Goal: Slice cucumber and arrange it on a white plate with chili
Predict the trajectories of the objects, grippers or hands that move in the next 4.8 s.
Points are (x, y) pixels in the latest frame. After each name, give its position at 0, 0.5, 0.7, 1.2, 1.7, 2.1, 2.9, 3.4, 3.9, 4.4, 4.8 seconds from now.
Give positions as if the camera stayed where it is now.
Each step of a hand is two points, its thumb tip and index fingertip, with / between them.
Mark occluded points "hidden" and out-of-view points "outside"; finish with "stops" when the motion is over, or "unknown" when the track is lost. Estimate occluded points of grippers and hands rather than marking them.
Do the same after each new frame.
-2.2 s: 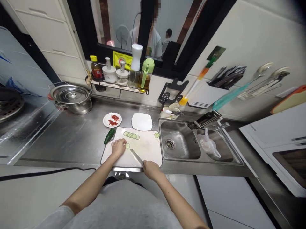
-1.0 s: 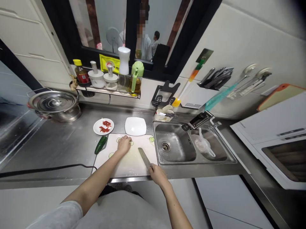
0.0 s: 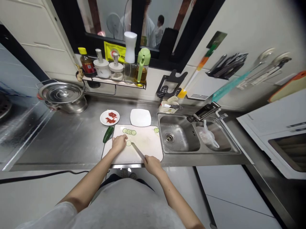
kitchen knife: (140, 153) (137, 152) (136, 152) (135, 150) (135, 150) (139, 155) (144, 154) (144, 154) (148, 152) stops
cucumber slice: (129, 143) (128, 143) (129, 143) (128, 143) (128, 143) (129, 143) (119, 145) (121, 143) hidden hidden hidden
left hand: (124, 141)/(127, 139) (125, 142)/(127, 140) (125, 142)/(127, 140) (125, 142)/(127, 140) (125, 142)/(127, 140) (126, 142)/(127, 140) (116, 145)/(117, 143) (121, 141)/(122, 139) (133, 132)/(133, 131) (132, 132)/(134, 132) (131, 141)/(132, 139)
right hand: (145, 159)/(145, 160) (143, 159)/(143, 160) (143, 159)/(142, 159) (142, 159)/(141, 158) (142, 159)/(141, 158) (146, 162)/(145, 163) (149, 161)/(149, 163) (150, 161)/(149, 163) (152, 160)/(152, 161) stops

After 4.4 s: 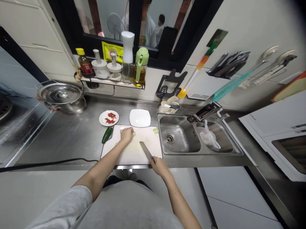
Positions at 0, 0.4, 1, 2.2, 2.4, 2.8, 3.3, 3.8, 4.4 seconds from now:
kitchen knife: (147, 152) (145, 153) (138, 157) (134, 153) (134, 152) (144, 148) stops
cucumber slice: hidden (131, 143) (127, 146) (128, 146) (128, 146) (128, 146) (128, 147) (118, 146) hidden
left hand: (131, 132)/(133, 132) (130, 142)/(131, 140) (123, 145)/(125, 143) (123, 145)/(126, 143) (123, 145)/(126, 143) (125, 145)/(125, 143) (124, 146)/(126, 145) (114, 145)/(116, 143) (127, 136)/(128, 133)
right hand: (151, 160)/(151, 161) (150, 160)/(150, 162) (144, 163)/(144, 165) (141, 161)/(139, 160) (140, 161)/(139, 160) (148, 157)/(148, 158) stops

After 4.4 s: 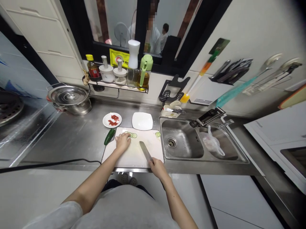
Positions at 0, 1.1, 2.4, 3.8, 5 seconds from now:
kitchen knife: (146, 152) (145, 154) (136, 158) (143, 153) (147, 152)
cucumber slice: hidden (132, 146) (129, 147) (129, 147) (125, 147)
left hand: (129, 138)/(130, 136) (131, 144)/(131, 142) (124, 147)/(128, 145) (126, 147)/(128, 145) (123, 146)/(126, 145)
right hand: (150, 161)/(150, 163) (149, 162)/(149, 164) (141, 166)/(141, 167) (147, 162)/(147, 163) (151, 160)/(149, 162)

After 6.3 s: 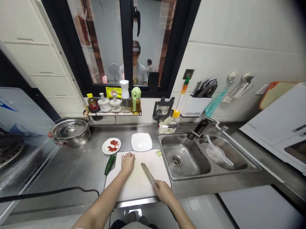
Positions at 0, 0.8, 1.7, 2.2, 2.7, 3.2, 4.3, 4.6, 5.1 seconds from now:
kitchen knife: (149, 176) (148, 172) (142, 178) (142, 178) (140, 176) (140, 176) (138, 175) (138, 175) (141, 177)
left hand: (133, 158)/(134, 158) (132, 167)/(134, 168) (129, 168)/(130, 166) stops
right hand: (155, 185)/(154, 187) (153, 180)/(153, 182) (149, 187)/(149, 191) (149, 188)/(148, 190) (150, 186)/(148, 186) (148, 184)/(148, 186) stops

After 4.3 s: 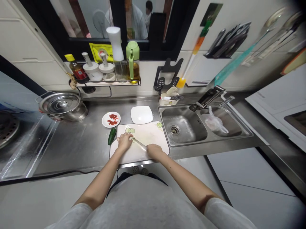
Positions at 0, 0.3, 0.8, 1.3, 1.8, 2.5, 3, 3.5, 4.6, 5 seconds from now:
kitchen knife: (141, 145) (141, 145) (144, 147) (152, 148) (157, 149) (154, 148) (143, 140) stops
cucumber slice: (132, 139) (132, 138) (133, 138) (133, 138) (134, 138) (133, 140) (139, 144) (138, 144) (128, 144) (125, 144)
left hand: (132, 139)/(133, 137) (132, 139)/(133, 137) (132, 140)/(133, 136) (132, 140)/(132, 137) (133, 139)/(134, 138) (134, 138)/(132, 138) (140, 143)/(139, 138) (140, 142)/(138, 139) unknown
right hand: (151, 151)/(148, 150) (151, 151)/(149, 151) (151, 152)/(149, 151) (156, 153)/(156, 153) (160, 154)/(159, 156) (157, 154)/(157, 153) (143, 146)/(140, 142) (142, 144)/(142, 148) (142, 147)/(139, 145) (144, 147)/(142, 145)

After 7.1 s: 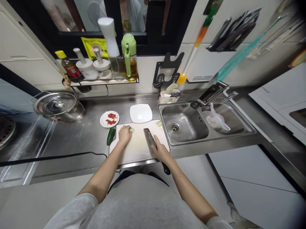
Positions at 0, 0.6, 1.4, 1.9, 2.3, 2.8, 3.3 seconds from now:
kitchen knife: (151, 142) (148, 146) (142, 152) (140, 149) (139, 150) (141, 154) (150, 154)
cucumber slice: (131, 130) (135, 141) stops
left hand: (131, 131)/(131, 129) (133, 139)/(134, 138) (130, 141)/(132, 139) (131, 140)/(132, 139) (131, 140)/(133, 139) (131, 141)/(132, 139) (134, 143)/(136, 143)
right hand: (153, 146)/(155, 135) (153, 149)/(153, 149) (149, 156)/(149, 156) (150, 156)/(147, 153) (150, 156)/(146, 152) (153, 158)/(149, 155) (158, 155)/(157, 154)

